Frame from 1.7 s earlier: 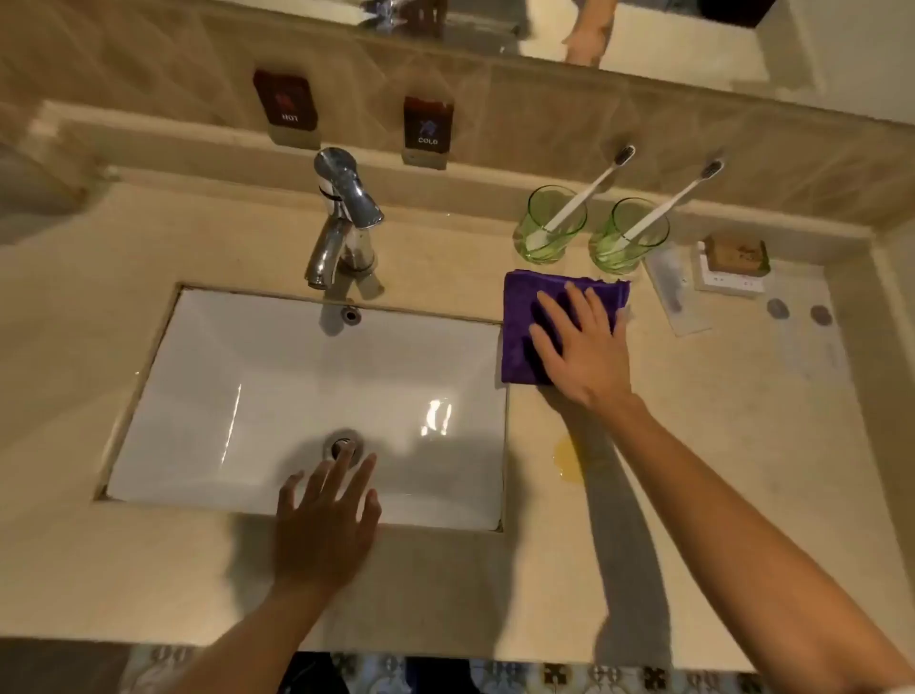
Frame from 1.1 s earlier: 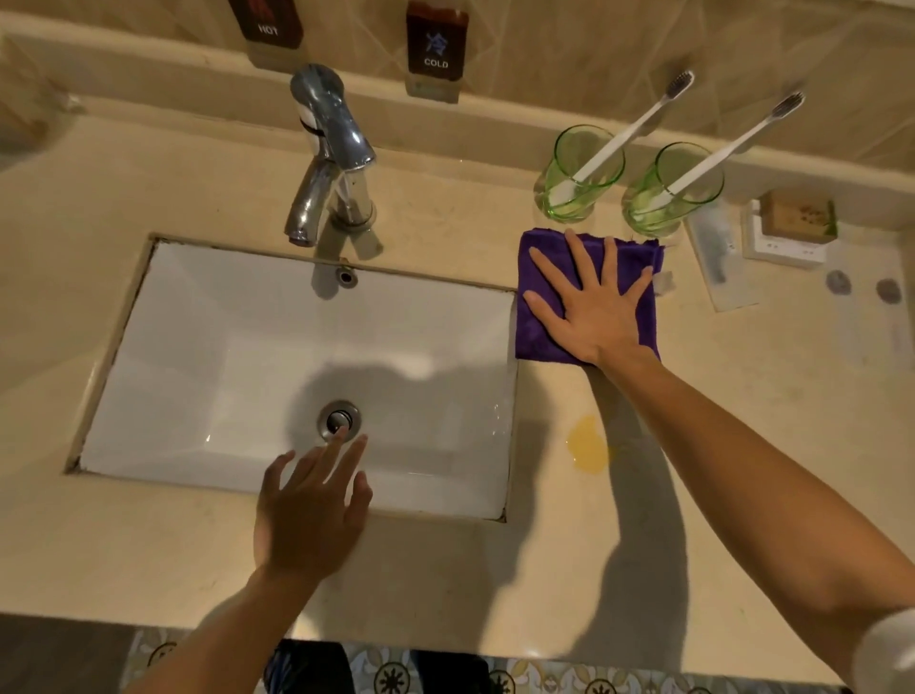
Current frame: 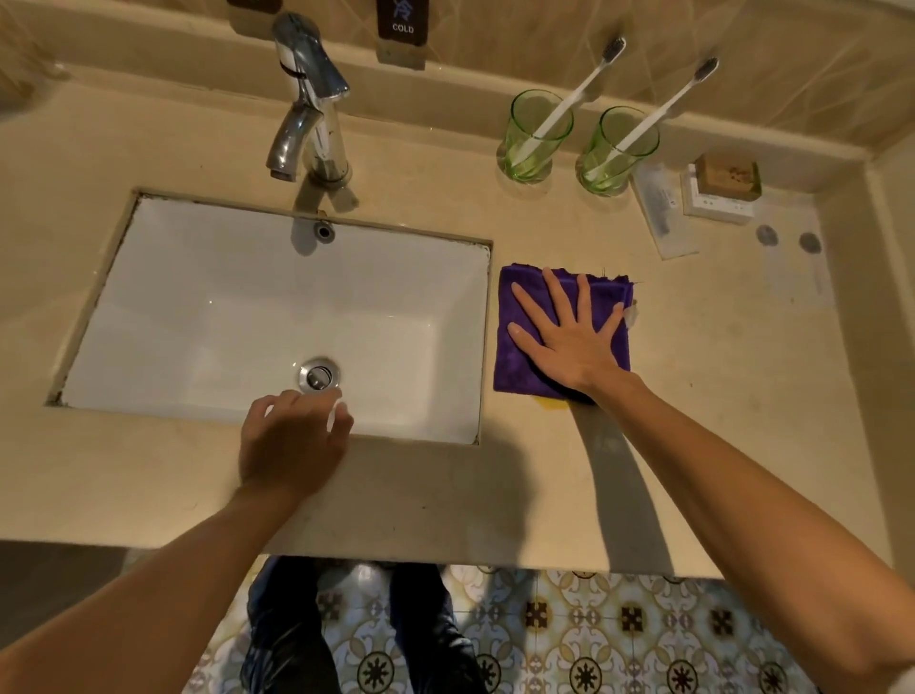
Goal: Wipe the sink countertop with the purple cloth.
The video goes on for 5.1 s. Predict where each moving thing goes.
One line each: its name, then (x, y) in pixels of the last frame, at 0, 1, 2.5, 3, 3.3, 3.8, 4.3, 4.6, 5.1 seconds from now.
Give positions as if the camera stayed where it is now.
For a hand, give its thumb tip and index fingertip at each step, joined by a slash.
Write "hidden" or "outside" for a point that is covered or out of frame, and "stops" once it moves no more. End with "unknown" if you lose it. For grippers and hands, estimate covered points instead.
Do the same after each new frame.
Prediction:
purple cloth: (563, 333) (573, 441) (271, 498) (381, 501) (466, 494) (322, 500) (89, 486) (8, 472) (34, 322)
left hand: (333, 413)/(325, 417) (330, 423)/(326, 441) (10, 422)/(25, 373) (11, 423)/(34, 371) (11, 420)/(28, 368) outside/(4, 363) outside outside outside
right hand: (514, 324)/(522, 282) (528, 423)/(538, 379) (210, 489)/(241, 434) (334, 495)/(349, 441) (424, 479)/(447, 430) (275, 481)/(315, 432) (21, 494)/(59, 431) outside outside/(11, 263)

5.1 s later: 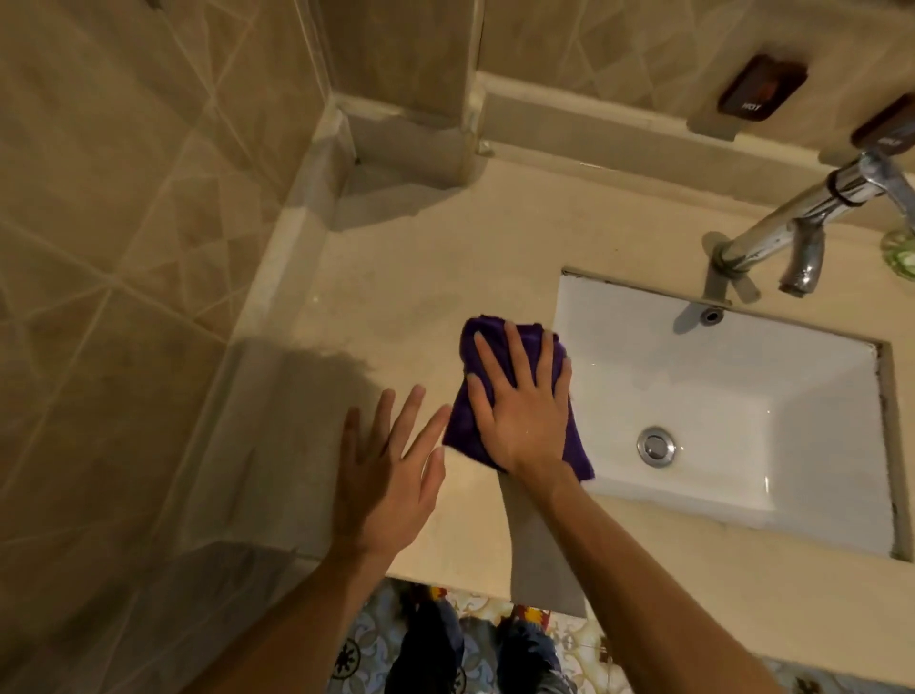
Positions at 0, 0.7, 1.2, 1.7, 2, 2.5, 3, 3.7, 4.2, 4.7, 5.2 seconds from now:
purple cloth: (518, 399) (523, 269) (494, 416) (506, 545) (504, 446) (515, 279) (529, 216) (677, 251) (568, 222) (636, 231) (675, 241)
left hand: (433, 451)/(436, 405) (438, 450)/(439, 402) (408, 447)/(416, 407) (412, 419)/(422, 404) (428, 340)/(430, 311) (431, 308)/(419, 275) stops
right hand: (478, 379)/(486, 339) (483, 253)/(494, 221) (444, 413)/(451, 366) (443, 553)/(447, 492) (444, 437)/(445, 390) (469, 270)/(467, 236) (483, 200)/(486, 172) (638, 236)/(644, 204) (518, 208)/(517, 177) (598, 221)/(596, 190) (641, 220)/(649, 192)

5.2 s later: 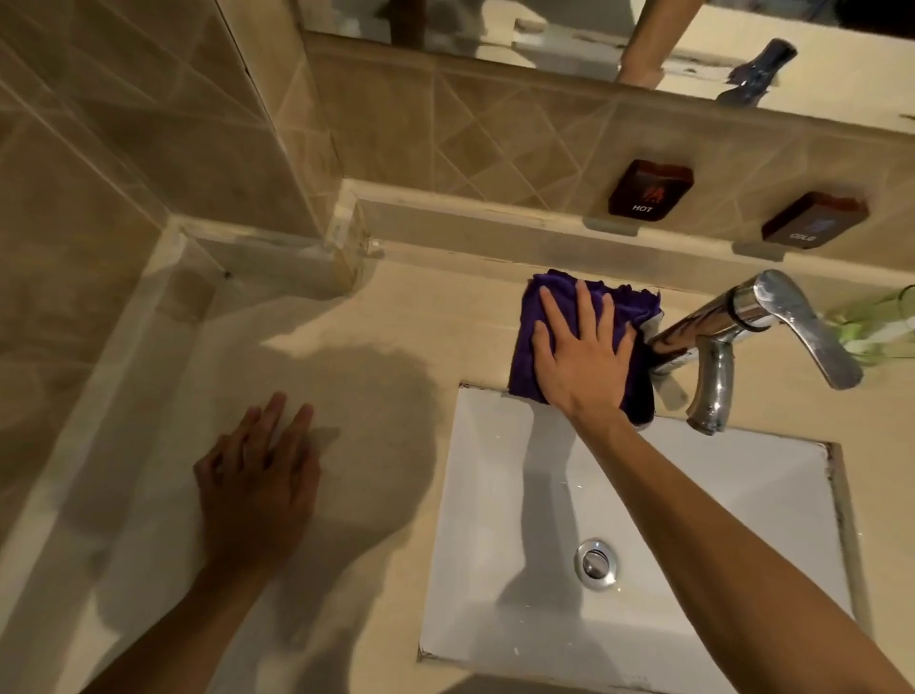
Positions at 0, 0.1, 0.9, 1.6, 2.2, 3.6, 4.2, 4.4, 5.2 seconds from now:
purple cloth: (585, 345) (585, 346) (590, 363) (589, 376) (751, 432) (764, 358) (871, 435) outside outside
left hand: (301, 453)/(296, 411) (305, 458)/(299, 414) (307, 463)/(300, 418) (308, 459)/(302, 416) (333, 444)/(315, 405) (591, 360)/(582, 324) (595, 360)/(588, 324) stops
right hand: (544, 324)/(554, 288) (543, 322)/(553, 287) (550, 355)/(552, 317) (556, 374)/(549, 341) (726, 430)/(706, 397) (695, 355)/(689, 304) (827, 426)/(822, 385) (864, 447)/(872, 408) outside/(900, 550)

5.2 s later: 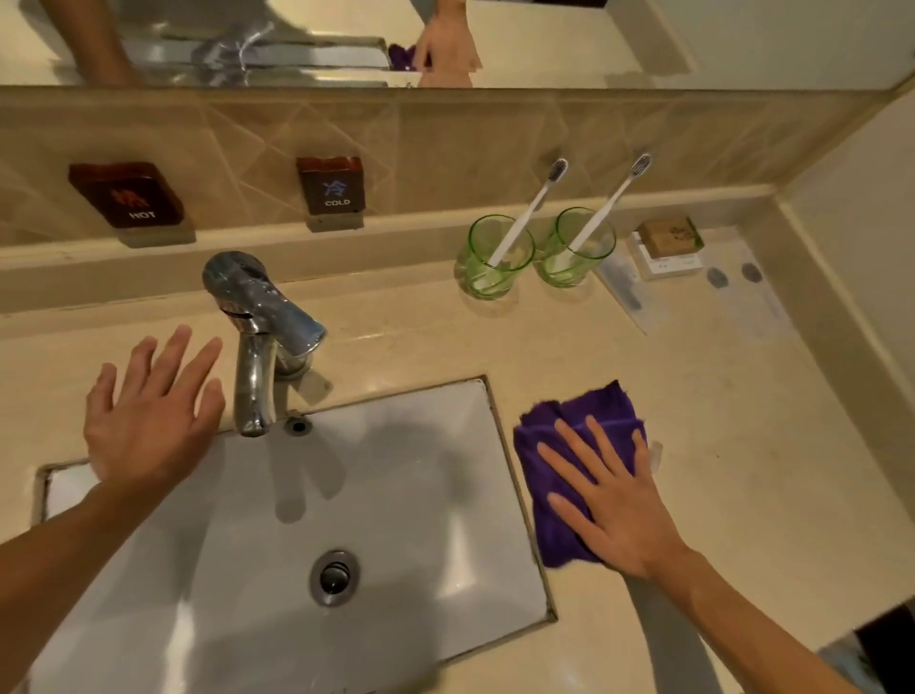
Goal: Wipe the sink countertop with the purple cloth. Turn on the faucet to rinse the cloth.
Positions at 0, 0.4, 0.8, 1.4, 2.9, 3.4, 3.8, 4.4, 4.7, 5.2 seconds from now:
purple cloth: (586, 475) (600, 485) (543, 364) (567, 425) (597, 496) stops
chrome faucet handle: (265, 302) (265, 302) (265, 302) (265, 302) (265, 302) (265, 302) (265, 302) (264, 301) (233, 278) (239, 279)
left hand: (206, 382)/(208, 342) (211, 389)/(202, 345) (209, 387)/(201, 344) (216, 387)/(207, 348) (14, 670)/(37, 606) (24, 648)/(7, 580) (16, 654)/outside stops
right hand: (557, 498)/(546, 449) (553, 492)/(541, 448) (497, 367)/(491, 329) (525, 440)/(519, 395) (544, 507)/(554, 540) (413, 502)/(405, 508) (327, 401)/(317, 417) (305, 330)/(282, 377) (274, 284)/(257, 337) (283, 286)/(245, 342)

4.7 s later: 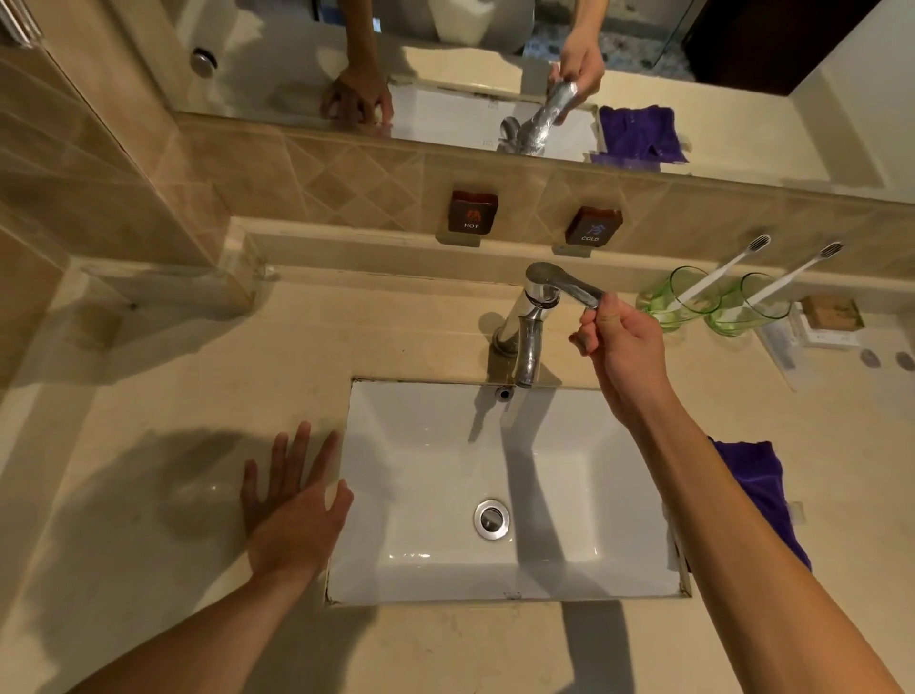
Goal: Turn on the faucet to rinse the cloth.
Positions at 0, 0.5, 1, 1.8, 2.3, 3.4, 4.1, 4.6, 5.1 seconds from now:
purple cloth: (752, 501) (752, 501) (752, 501) (752, 501) (752, 501) (752, 501) (730, 511) (749, 515) (799, 536)
left hand: (336, 489)/(323, 438) (335, 488)/(326, 437) (339, 488)/(328, 439) (366, 561)/(373, 499) (410, 596)/(413, 536) (692, 521)/(656, 483) (711, 504)/(670, 485) (715, 507)/(718, 513) (801, 536)/(771, 493)
right hand: (607, 294)/(577, 323) (605, 295)/(574, 325) (593, 390)/(570, 405) (554, 540)/(561, 490) (603, 583)/(608, 530) (838, 545)/(844, 507) (772, 500)/(786, 500) (776, 505)/(791, 519) (825, 511)/(810, 502)

